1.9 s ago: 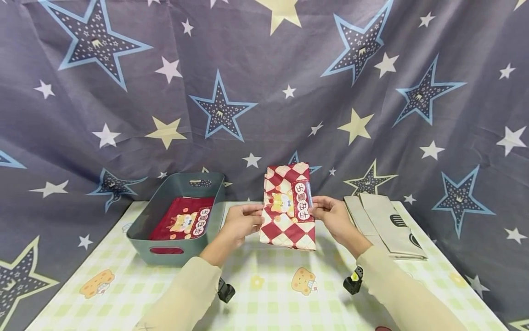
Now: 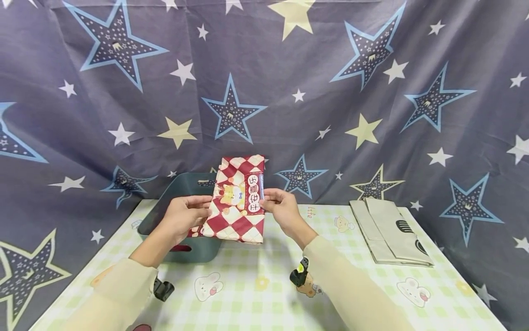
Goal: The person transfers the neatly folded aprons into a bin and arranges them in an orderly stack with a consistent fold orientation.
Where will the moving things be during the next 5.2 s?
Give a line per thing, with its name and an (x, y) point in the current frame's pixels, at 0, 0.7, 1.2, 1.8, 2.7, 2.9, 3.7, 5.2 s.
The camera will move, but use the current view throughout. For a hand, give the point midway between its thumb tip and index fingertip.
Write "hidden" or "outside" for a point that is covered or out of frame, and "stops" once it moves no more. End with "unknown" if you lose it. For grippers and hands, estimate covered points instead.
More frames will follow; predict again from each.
red and cream checkered folded apron: (236, 199) (219, 197) (208, 196) (200, 195) (197, 198) (197, 199) (197, 209) (199, 215)
left hand: (207, 203) (189, 201) (178, 198) (169, 196) (167, 198) (166, 199) (168, 205) (192, 201)
right hand: (254, 197) (236, 194) (224, 192) (216, 192) (211, 199) (211, 199) (213, 200) (230, 201)

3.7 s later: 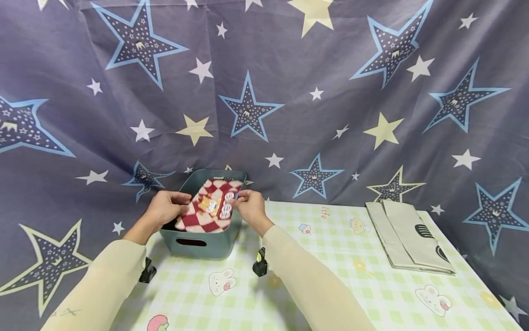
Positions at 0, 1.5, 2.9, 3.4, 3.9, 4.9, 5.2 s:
left hand: (185, 201) (208, 198) (264, 208) (280, 214) (292, 222) (309, 228) (311, 230)
right hand: (227, 197) (245, 199) (325, 204) (358, 210) (388, 218) (416, 236) (409, 236)

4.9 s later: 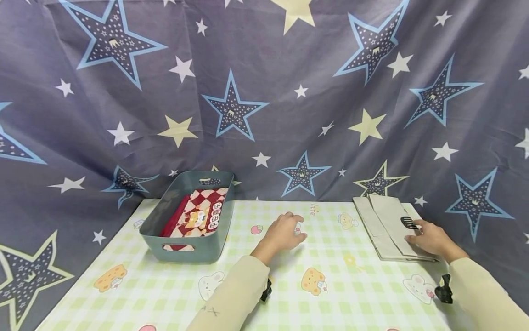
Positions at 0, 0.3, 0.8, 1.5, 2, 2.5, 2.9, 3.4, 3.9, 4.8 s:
cream folded apron with black utensil print: (392, 227) (390, 226) (390, 226) (379, 226) (367, 227) (358, 229) (354, 230) (352, 230) (353, 231) (347, 220)
left hand: (298, 226) (300, 229) (302, 229) (315, 228) (320, 227) (320, 228) (318, 230) (320, 232) (323, 229) (316, 218)
right hand: (402, 228) (394, 229) (391, 230) (380, 230) (370, 231) (359, 233) (355, 235) (362, 227) (363, 235) (356, 220)

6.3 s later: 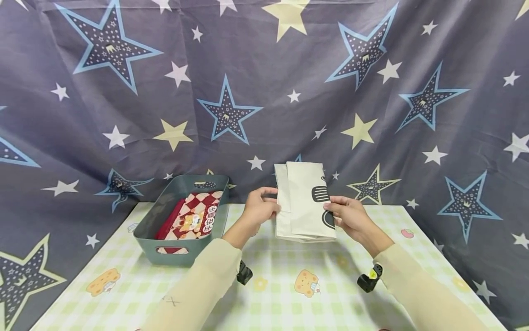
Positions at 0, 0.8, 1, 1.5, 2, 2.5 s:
cream folded apron with black utensil print: (304, 201) (265, 199) (253, 200) (225, 200) (204, 197) (195, 196)
left hand: (273, 199) (235, 198) (223, 199) (195, 199) (177, 193) (168, 192)
right hand: (317, 201) (281, 199) (270, 198) (243, 198) (223, 194) (215, 195)

